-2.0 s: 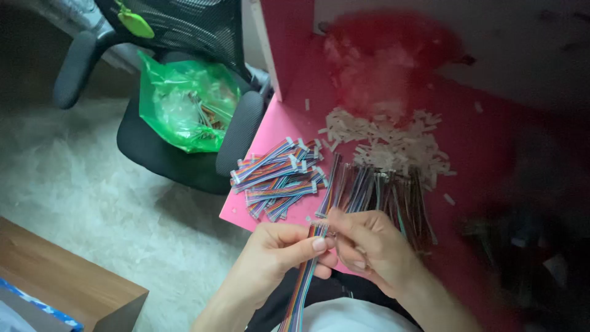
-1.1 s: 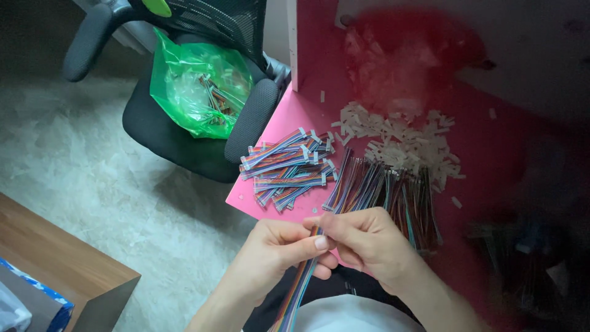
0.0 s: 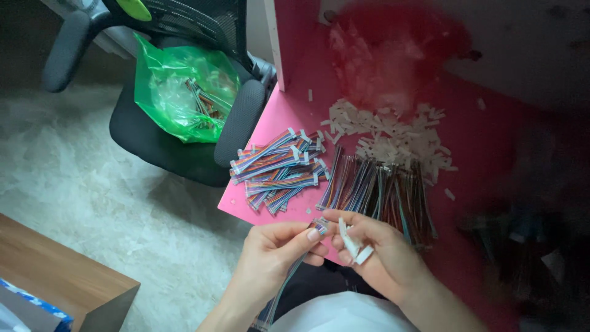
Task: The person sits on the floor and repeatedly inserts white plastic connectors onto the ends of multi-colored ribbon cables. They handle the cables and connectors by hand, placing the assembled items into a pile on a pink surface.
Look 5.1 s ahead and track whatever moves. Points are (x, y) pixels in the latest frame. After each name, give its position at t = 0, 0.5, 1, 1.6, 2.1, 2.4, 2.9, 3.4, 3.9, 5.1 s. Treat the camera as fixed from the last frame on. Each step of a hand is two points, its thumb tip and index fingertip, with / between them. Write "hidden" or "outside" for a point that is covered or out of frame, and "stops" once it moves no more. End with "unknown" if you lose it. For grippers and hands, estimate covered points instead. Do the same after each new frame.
rainbow ribbon cable: (288, 275) (289, 283) (284, 285) (281, 284) (281, 283) (281, 281) (282, 281) (281, 281) (278, 284) (288, 258)
white plastic connector: (343, 227) (333, 242) (344, 250) (341, 247) (341, 247) (342, 249) (342, 247) (340, 243) (331, 244) (333, 230)
handful of white connectors: (358, 251) hidden hidden hidden (373, 241) (376, 241) (373, 237) (378, 235) (362, 244) (364, 233)
left hand: (310, 232)/(322, 231) (326, 250)/(337, 256) (328, 256)/(332, 266) (329, 257)/(333, 267) (328, 255)/(331, 266) (326, 257)/(330, 267) (332, 253)/(335, 263) (332, 255)/(333, 262) (331, 255)/(323, 265) (326, 241)/(315, 247)
right hand: (350, 230)/(326, 217) (343, 235)/(323, 234) (353, 247)/(338, 244) (349, 244)/(335, 241) (350, 246)/(336, 242) (352, 251)/(337, 244) (354, 246)/(337, 240) (347, 247)/(339, 242) (333, 251)/(329, 246) (338, 233)/(334, 228)

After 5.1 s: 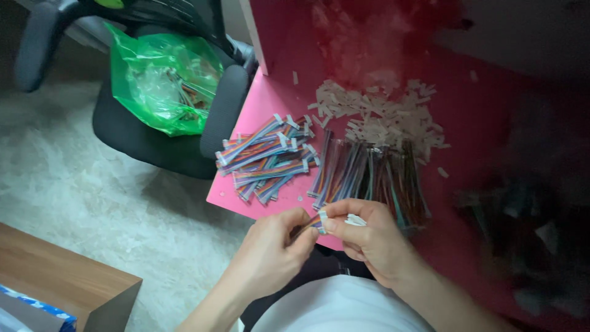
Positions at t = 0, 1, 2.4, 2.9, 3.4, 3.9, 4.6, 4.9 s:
rainbow ribbon cable: (278, 253) (261, 176) stops
rainbow ribbon cable: hidden hidden (296, 192) (285, 245) (288, 266) (289, 265) (292, 260) (279, 253)
handful of white connectors: (355, 220) (414, 213) (347, 234) (350, 239) (354, 246) (348, 238) (342, 227) (340, 224)
left hand: (316, 232)/(306, 239) (323, 211)/(326, 200) (316, 220)/(331, 220) (287, 195)/(300, 198) (311, 225)/(319, 232) (311, 230)/(322, 233) (312, 224)/(324, 232) (297, 215)/(309, 216)
right hand: (328, 222)/(325, 219) (397, 178)/(384, 188) (320, 235)/(318, 243) (320, 234)/(315, 247) (320, 202)/(297, 214) (320, 199)/(316, 226) (319, 205)/(308, 216) (341, 199)/(316, 194)

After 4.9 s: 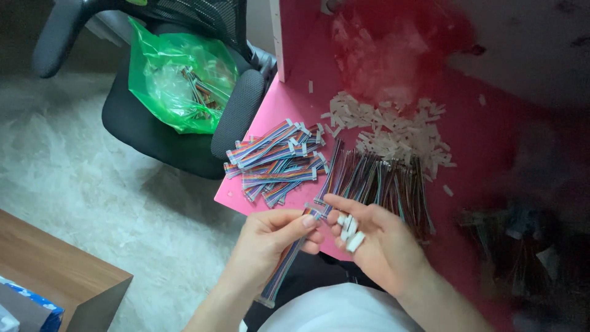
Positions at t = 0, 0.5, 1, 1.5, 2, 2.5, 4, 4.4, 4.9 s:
rainbow ribbon cable: (289, 256) (295, 277) (292, 283) (288, 284) (284, 280) (281, 282) hidden (271, 154) (271, 154)
white plastic connector: hidden (331, 239) (344, 252) (345, 253) (344, 250) (335, 247) hidden hidden hidden
handful of white connectors: (350, 232) (364, 266) (368, 244) (383, 266) (384, 266) (376, 253) (393, 219) (403, 222) (394, 269)
left hand: (309, 220)/(320, 222) (326, 247)/(338, 251) (335, 261)/(340, 269) (331, 265)/(334, 275) (330, 259)/(333, 270) (330, 261)/(328, 268) (309, 163)/(307, 167) (338, 219)/(339, 212) (354, 242)/(361, 228)
right hand: (355, 208)/(328, 200) (341, 237)/(320, 235) (347, 255)/(323, 237) (352, 251)/(339, 248) (353, 248)/(337, 246) (344, 247)/(331, 243) (369, 193)/(364, 190) (390, 189)/(379, 194) (360, 238)/(359, 250)

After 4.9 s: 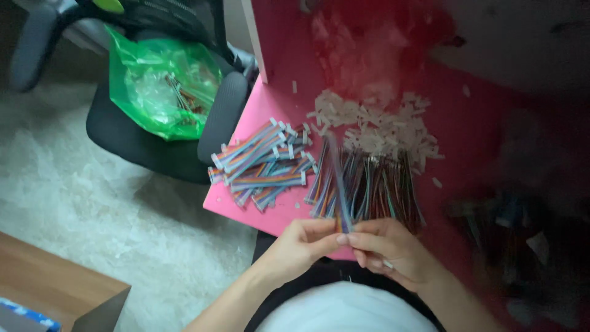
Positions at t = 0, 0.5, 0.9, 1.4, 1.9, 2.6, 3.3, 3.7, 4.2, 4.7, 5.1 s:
rainbow ribbon cable: (339, 187) (313, 225) (324, 257) (319, 260) (318, 261) (294, 248) (299, 280) (295, 275) (290, 274) stops
white plastic connector: hidden hidden hidden hidden hidden (350, 207) (342, 244) (340, 242) (347, 244) (344, 244) (340, 243)
handful of white connectors: (387, 264) hidden hidden hidden hidden (359, 226) (360, 238) (369, 249) (383, 253) (381, 253) (369, 236)
left hand: (345, 239)/(352, 225) (299, 174)/(314, 176) (341, 224)/(349, 231) (343, 227)/(349, 234) (337, 229)/(348, 235) (314, 213)/(324, 214) (334, 254)/(344, 256) (331, 246)/(342, 250) (329, 255)/(334, 264) stops
right hand: (353, 235)/(352, 247) (340, 264)/(340, 277) (353, 204)/(336, 211) (347, 203)/(332, 212) (348, 200)/(332, 219) (358, 203)/(340, 194) (343, 245)/(321, 229) (346, 243)/(330, 237) (356, 242)/(344, 243) (354, 244)/(342, 241) (351, 242)/(337, 237)

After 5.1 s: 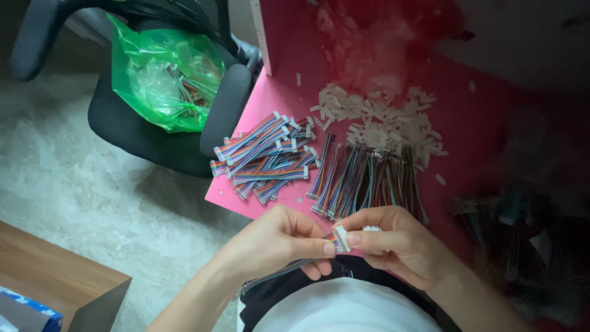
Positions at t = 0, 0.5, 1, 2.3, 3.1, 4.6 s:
rainbow ribbon cable: (289, 267) (284, 270) (284, 266) (262, 182) (253, 175) (253, 175)
rainbow ribbon cable: hidden hidden hidden hidden (330, 180) (320, 248)
left hand: (333, 247)/(334, 256) (329, 251)/(329, 261) (328, 248)/(324, 258) (299, 164)/(296, 162) (321, 218)/(323, 209) (341, 221)/(348, 227)
right hand: (353, 237)/(339, 232) (348, 246)/(340, 244) (333, 244)/(330, 241) (370, 188)/(368, 191) (354, 213)/(342, 214) (350, 188)/(327, 207)

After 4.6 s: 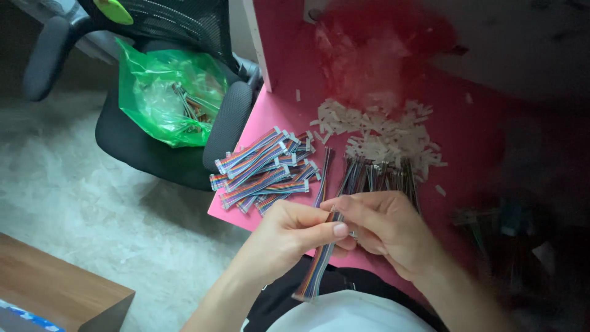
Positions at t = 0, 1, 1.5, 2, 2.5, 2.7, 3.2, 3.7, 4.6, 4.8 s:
rainbow ribbon cable: (319, 255) (316, 260) (303, 251) (300, 267) (310, 279) (308, 279) (293, 276) (293, 274) (288, 274) (287, 273)
white plastic connector: hidden hidden hidden (334, 227) (347, 242) (342, 242) (347, 246) (348, 245) (340, 244) (337, 244)
handful of white connectors: hidden hidden (363, 224) (358, 230) (354, 236) hidden hidden hidden (375, 235) (373, 235)
left hand: (338, 228)/(346, 235) (339, 227)/(346, 233) (327, 215)/(337, 221) (324, 234)/(335, 243) (342, 258)/(351, 269) (342, 259)/(351, 270) (331, 253)/(336, 265) (334, 251)/(338, 264) stops
right hand: (347, 196)/(325, 215) (351, 197)/(331, 219) (361, 190)/(332, 192) (351, 229)/(340, 226) (350, 242)/(324, 230) (354, 244)/(337, 238) (358, 245)/(343, 242) (359, 244)/(343, 240) (351, 245)/(340, 240) (345, 245)/(337, 241)

